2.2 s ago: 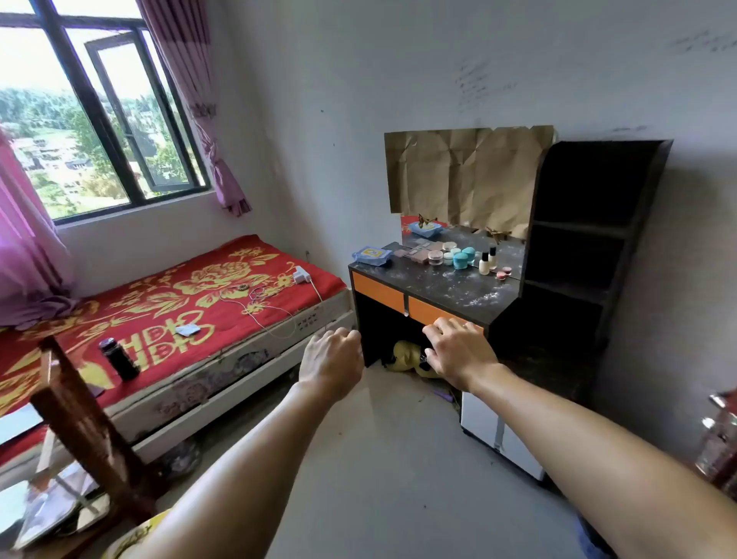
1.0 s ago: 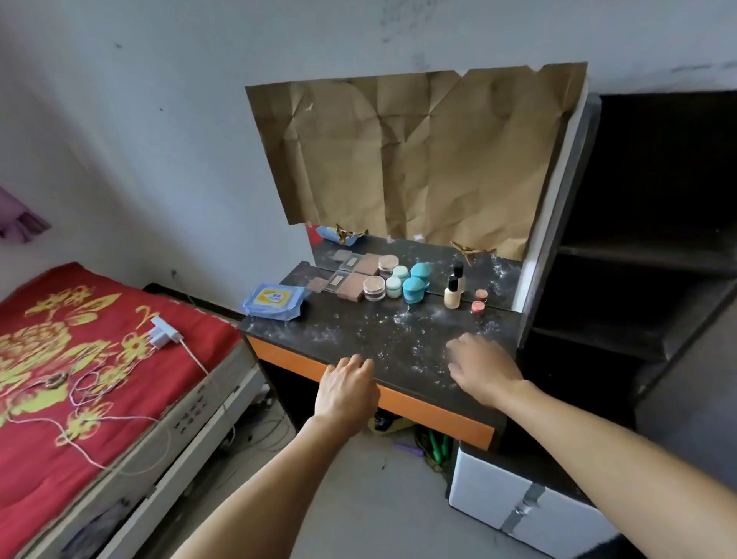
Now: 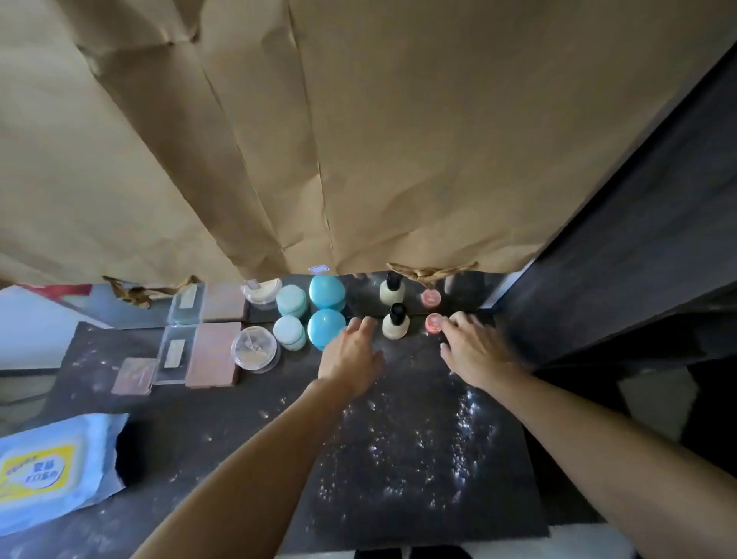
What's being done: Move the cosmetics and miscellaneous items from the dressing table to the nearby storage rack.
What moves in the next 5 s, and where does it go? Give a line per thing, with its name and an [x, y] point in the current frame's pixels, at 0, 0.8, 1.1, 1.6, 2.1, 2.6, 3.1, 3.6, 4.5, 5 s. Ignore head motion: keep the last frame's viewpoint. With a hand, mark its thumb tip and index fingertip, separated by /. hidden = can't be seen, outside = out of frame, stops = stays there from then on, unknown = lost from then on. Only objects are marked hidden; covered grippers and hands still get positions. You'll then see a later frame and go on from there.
beige foundation bottle with black cap: [396, 323] [387, 356] [418, 397] [604, 435] [625, 423] [660, 350] [694, 307] [694, 313] stops
small coral-pink jar: [434, 324] [455, 349] [502, 400] [705, 383] [657, 291] [665, 294] stops
left hand: [379, 348]/[374, 324] [397, 364]/[380, 357] [430, 406]/[415, 401] [618, 448]/[601, 434] [643, 428]/[620, 419] [682, 358]/[653, 345] [711, 316]/[682, 306] [623, 392]/[610, 377] [293, 413]/[281, 395] [281, 350]/[278, 314]
right hand: [441, 343]/[438, 320] [455, 361]/[456, 344] [495, 418]/[500, 396] [694, 403]/[704, 378] [669, 304]/[653, 292] [726, 380]/[713, 368] outside [718, 408]/[699, 382] [378, 369]/[367, 347] [345, 358]/[316, 334]

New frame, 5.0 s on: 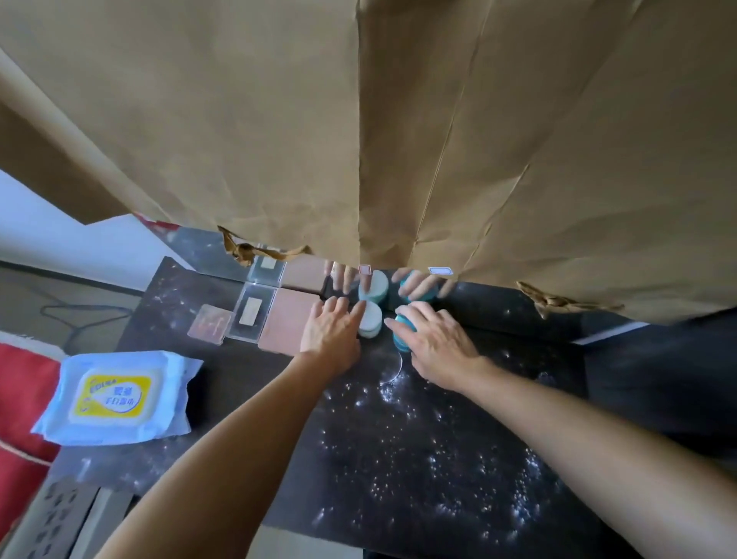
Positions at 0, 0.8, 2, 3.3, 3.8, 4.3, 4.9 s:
teal round jar: [403, 332] [518, 418] outside outside stops
small pale mint jar: [370, 319] [425, 369] [681, 497] outside stops
left hand: [357, 336]/[361, 298] [431, 388]/[419, 348] [694, 523]/[683, 466] outside [570, 552]/[555, 522] [324, 449]/[321, 433] [274, 356]/[266, 337]
right hand: [423, 361]/[396, 328] [516, 448]/[508, 397] outside outside outside/[708, 540] [445, 439]/[437, 411] [321, 349]/[311, 306]

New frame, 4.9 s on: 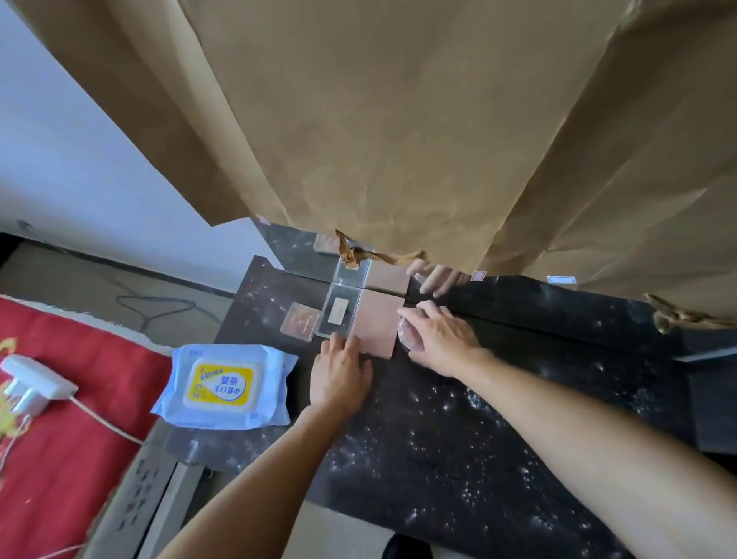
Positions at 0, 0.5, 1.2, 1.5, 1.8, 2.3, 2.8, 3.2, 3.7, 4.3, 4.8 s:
clear round powder jar: [410, 333] [468, 355] [662, 489] outside outside outside outside outside outside outside outside
pink rectangular box: [377, 323] [391, 317] [551, 428] outside outside outside outside outside stops
left hand: [368, 356]/[357, 338] [407, 343]/[379, 317] [556, 482]/[532, 427] outside outside outside outside outside outside outside [475, 542]/[466, 521]
right hand: [411, 352]/[401, 309] [465, 370]/[464, 328] [664, 527]/[659, 447] outside outside outside outside outside outside outside [596, 548]/[569, 507]

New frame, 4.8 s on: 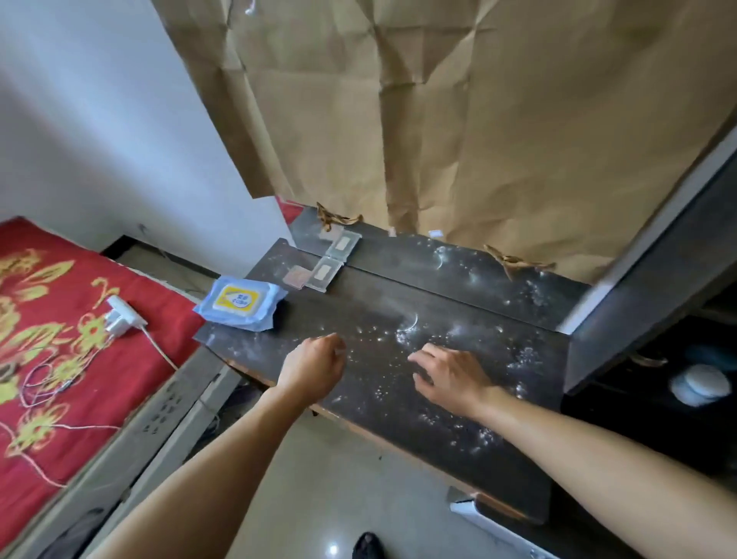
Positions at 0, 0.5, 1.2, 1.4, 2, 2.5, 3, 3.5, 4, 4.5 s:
clear dark case with white label: [324, 273] [324, 273] [320, 283] [334, 285] [344, 305] [441, 427] outside outside outside outside
small pink square compact: [297, 277] [297, 277] [297, 277] [299, 278] [310, 281] [401, 350] [683, 426] outside outside outside
left hand: [341, 349]/[343, 347] [252, 314]/[258, 312] [271, 271]/[276, 266] [285, 280]/[300, 265] [304, 285]/[320, 269] [389, 363]/[416, 335] [666, 456]/[719, 392] outside outside outside
right hand: [415, 372]/[410, 356] [326, 304]/[325, 292] [330, 279]/[321, 266] [329, 295]/[341, 278] [328, 316]/[358, 302] [410, 439]/[467, 427] outside outside outside outside

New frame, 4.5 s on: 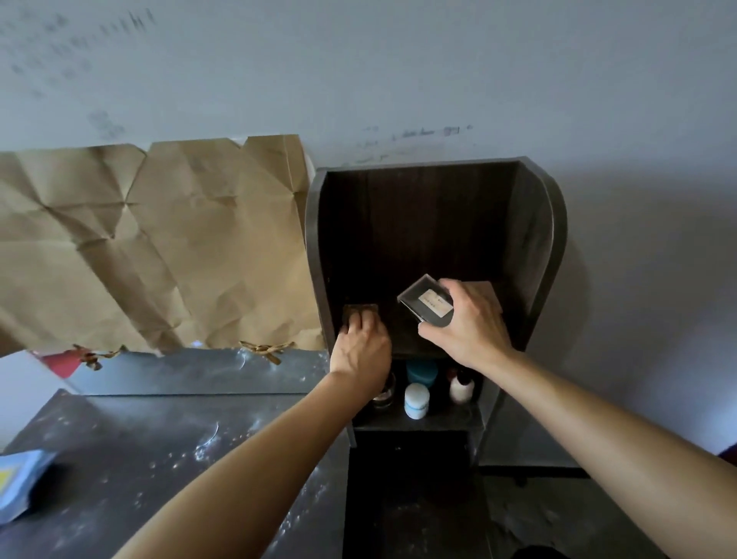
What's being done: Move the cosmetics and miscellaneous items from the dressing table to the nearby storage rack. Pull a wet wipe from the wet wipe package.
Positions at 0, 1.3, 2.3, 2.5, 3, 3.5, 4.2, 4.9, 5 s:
clear dark case with white label: [428, 301] [396, 309] stops
blue wet wipe package: [18, 482] [18, 482] [18, 482] [18, 482] outside outside outside [414, 432] [438, 390]
left hand: [375, 344]/[372, 311] [301, 362]/[296, 365] outside outside outside outside [54, 545]/[94, 495] [313, 370]/[323, 361] [323, 348]/[318, 342]
right hand: [419, 328]/[436, 284] [374, 339]/[383, 323] outside/[8, 494] outside/[12, 477] [20, 463]/[57, 440] outside/[38, 446] outside [413, 423]/[450, 429] [444, 373]/[482, 379]

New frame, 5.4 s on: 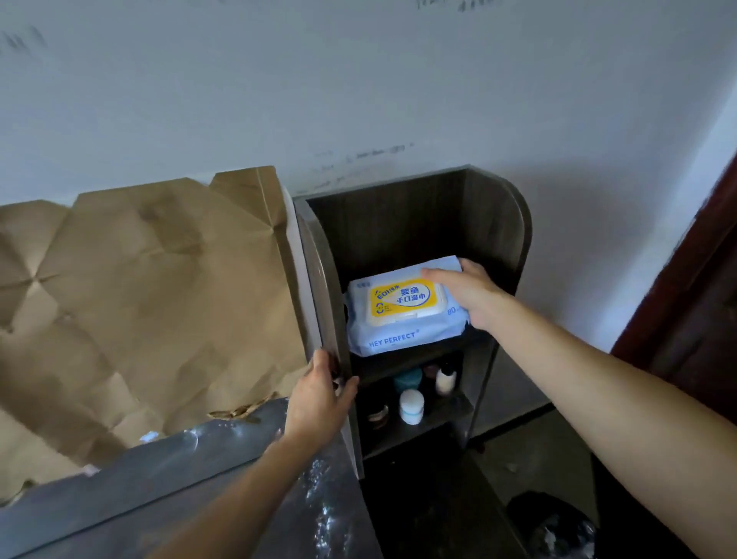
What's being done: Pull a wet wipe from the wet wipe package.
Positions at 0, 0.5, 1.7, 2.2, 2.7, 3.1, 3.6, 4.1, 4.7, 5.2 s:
blue wet wipe package: [404, 305] [407, 308] [411, 313] [415, 312] [416, 315] [419, 314] [420, 314] [424, 304] [412, 310] [406, 310]
white wet wipe: hidden hidden hidden hidden hidden hidden hidden [427, 219] [495, 339] [486, 366]
left hand: [354, 377]/[332, 373] [392, 371]/[389, 364] [420, 293]/[396, 302] [371, 287]/[375, 299] [363, 295]/[364, 305] [364, 297]/[367, 306] [365, 297]/[367, 308] [381, 285]/[382, 302] [380, 273]/[368, 235] [393, 335]/[395, 312]
right hand: [420, 273]/[432, 270] [406, 281]/[399, 251] [418, 266]/[425, 274] [416, 267]/[429, 278] [400, 300]/[399, 304] [402, 297]/[404, 303] [399, 284]/[408, 291] [452, 160]/[449, 157] [434, 277]/[431, 268] [443, 285]/[431, 280]

